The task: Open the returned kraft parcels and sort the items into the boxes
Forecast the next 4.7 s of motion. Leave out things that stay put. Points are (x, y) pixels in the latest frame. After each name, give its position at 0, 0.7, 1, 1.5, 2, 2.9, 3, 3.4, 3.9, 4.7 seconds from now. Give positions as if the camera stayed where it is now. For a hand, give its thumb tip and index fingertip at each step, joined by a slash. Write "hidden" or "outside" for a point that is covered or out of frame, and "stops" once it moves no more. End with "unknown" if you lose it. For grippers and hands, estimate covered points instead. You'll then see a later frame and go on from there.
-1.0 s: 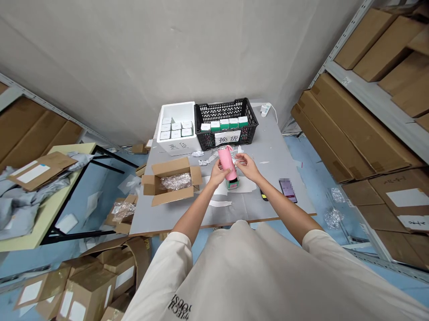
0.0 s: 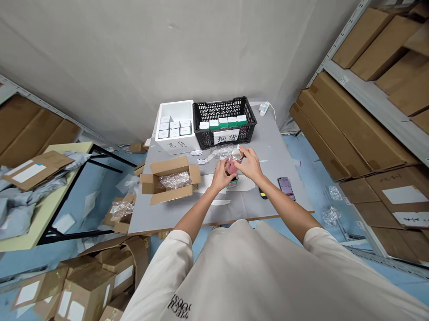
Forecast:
pink bottle: (233, 164) (233, 172) (232, 176) (231, 177) hidden hidden hidden hidden hidden hidden
small green and white product box: (233, 182) (230, 180) (231, 179) (230, 177) (231, 177) (232, 178) (232, 177) (233, 178) (232, 156) (202, 109)
left hand: (235, 175)/(229, 160) (231, 183)/(227, 165) (231, 184)/(227, 167) (230, 178)/(222, 167) (229, 172)/(227, 168) (228, 181)/(230, 175) (229, 182)/(230, 175) (229, 184)/(232, 175) (230, 164)/(229, 155) (203, 131)/(202, 122)
right hand: (235, 161)/(238, 147) (235, 178)/(231, 163) (234, 183)/(231, 171) (238, 173)/(236, 168) (239, 168)/(235, 167) (238, 182)/(234, 175) (237, 183)/(234, 176) (237, 182)/(235, 177) (235, 161)/(235, 154) (206, 115)/(203, 106)

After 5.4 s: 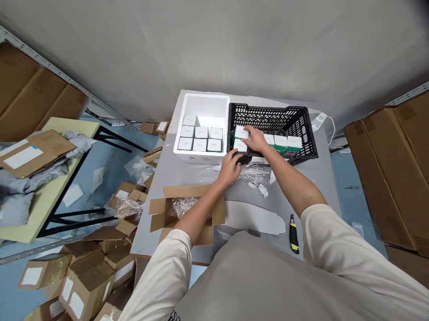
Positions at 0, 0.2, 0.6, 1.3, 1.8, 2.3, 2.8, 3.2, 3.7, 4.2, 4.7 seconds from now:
open kraft box with bubble wrap: (186, 212) (186, 212) (186, 212) (186, 212) (193, 207) (198, 199) (191, 198) (176, 195) (149, 182) (137, 212) (137, 212)
left hand: (239, 163)/(243, 156) (238, 163)/(242, 157) (236, 171)/(241, 164) (227, 226)/(228, 213) (180, 234)/(175, 216) (173, 240)/(170, 215) (162, 253)/(157, 233) (136, 256)/(130, 236) (85, 240)/(78, 222) (73, 244)/(72, 227) (90, 262)/(88, 246)
right hand: (242, 138)/(243, 130) (242, 140)/(242, 135) (246, 153)/(245, 144) (248, 222)/(242, 214) (210, 238)/(209, 218) (207, 235)/(206, 214) (198, 239)/(194, 220) (171, 241)/(166, 223) (116, 229)/(112, 213) (101, 232)/(99, 223) (110, 251)/(103, 248)

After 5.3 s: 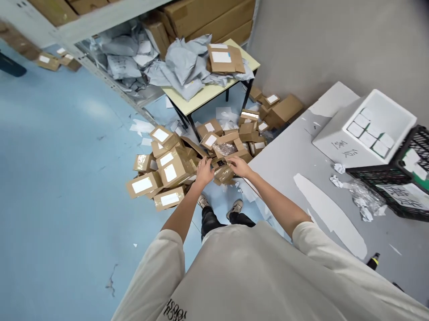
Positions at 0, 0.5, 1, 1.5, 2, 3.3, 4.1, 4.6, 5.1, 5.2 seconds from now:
large kraft parcel with white label: (174, 170) (174, 170) (177, 172) (181, 171) (189, 159) (281, 168) (306, 173) stops
left hand: (213, 169)/(212, 159) (174, 175)/(173, 168) (171, 180)/(169, 175) (172, 179)/(168, 177) (177, 166)/(172, 163) (282, 178)/(283, 170) (191, 180)/(190, 173) (140, 191)/(138, 186) (135, 194)/(134, 191) (136, 194)/(134, 191)
right hand: (230, 165)/(225, 161) (186, 168)/(182, 167) (186, 174)/(181, 169) (185, 171)/(186, 167) (195, 159)/(196, 154) (307, 191)/(308, 184) (209, 174)/(207, 168) (157, 184)/(154, 180) (149, 188)/(147, 186) (149, 188)/(147, 186)

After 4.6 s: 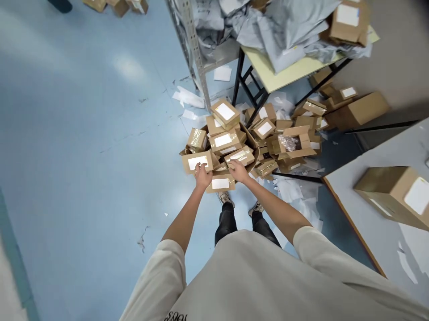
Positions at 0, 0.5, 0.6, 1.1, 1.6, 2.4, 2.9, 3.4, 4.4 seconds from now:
oblong kraft parcel with white label: (198, 162) (198, 163) (199, 163) (219, 156) (308, 149) (383, 186) (387, 188) stops
left hand: (210, 172)/(207, 165) (193, 171)/(191, 168) (194, 171)/(192, 169) (213, 167)/(210, 162) (306, 163)/(305, 156) (399, 207)/(404, 198) (341, 184)/(347, 176) (265, 164)/(267, 157) (234, 126)/(229, 119)
right hand: (230, 169)/(226, 164) (209, 169)/(206, 166) (209, 169)/(207, 166) (232, 164)/(231, 161) (334, 172)/(332, 167) (410, 215)/(406, 205) (360, 190)/(355, 181) (285, 165)/(281, 158) (236, 120)/(236, 113)

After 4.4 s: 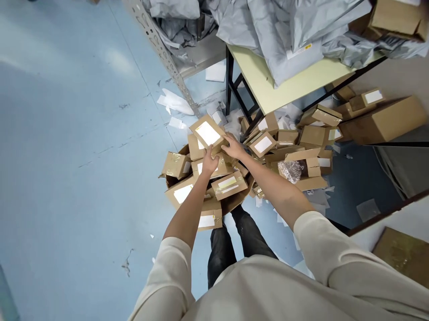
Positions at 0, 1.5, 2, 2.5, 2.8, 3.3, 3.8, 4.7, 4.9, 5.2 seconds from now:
small kraft parcel with white label: (208, 135) (428, 262) outside outside outside outside outside outside outside outside
left hand: (218, 155)/(212, 145) outside outside outside outside outside outside outside outside outside
right hand: (221, 147)/(221, 136) outside outside outside outside outside outside outside outside outside

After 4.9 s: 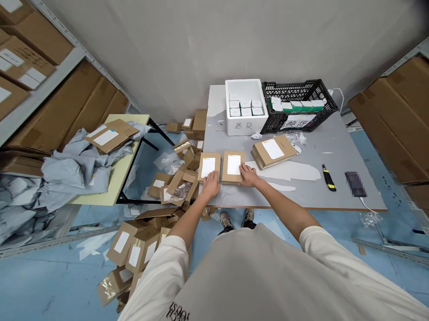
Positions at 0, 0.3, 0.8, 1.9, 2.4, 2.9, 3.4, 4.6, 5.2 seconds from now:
large kraft parcel with white label: (274, 151) (274, 151) (275, 151) (288, 162) (295, 168) (295, 168) (297, 168) (297, 170) (298, 164)
left hand: (217, 184)/(218, 172) (215, 183)/(217, 172) (243, 174)/(246, 164) (285, 172)/(280, 163) (291, 176)/(282, 165) (290, 167)/(282, 159) (295, 157)/(283, 151) (297, 170)/(290, 158) (294, 168)/(292, 169)
right hand: (238, 185)/(239, 166) (236, 183)/(236, 167) (259, 168)/(258, 159) (312, 169)/(310, 165) (324, 175)/(322, 169) (320, 164)/(317, 156) (325, 157)/(324, 153) (321, 169)/(318, 158) (321, 167)/(323, 168)

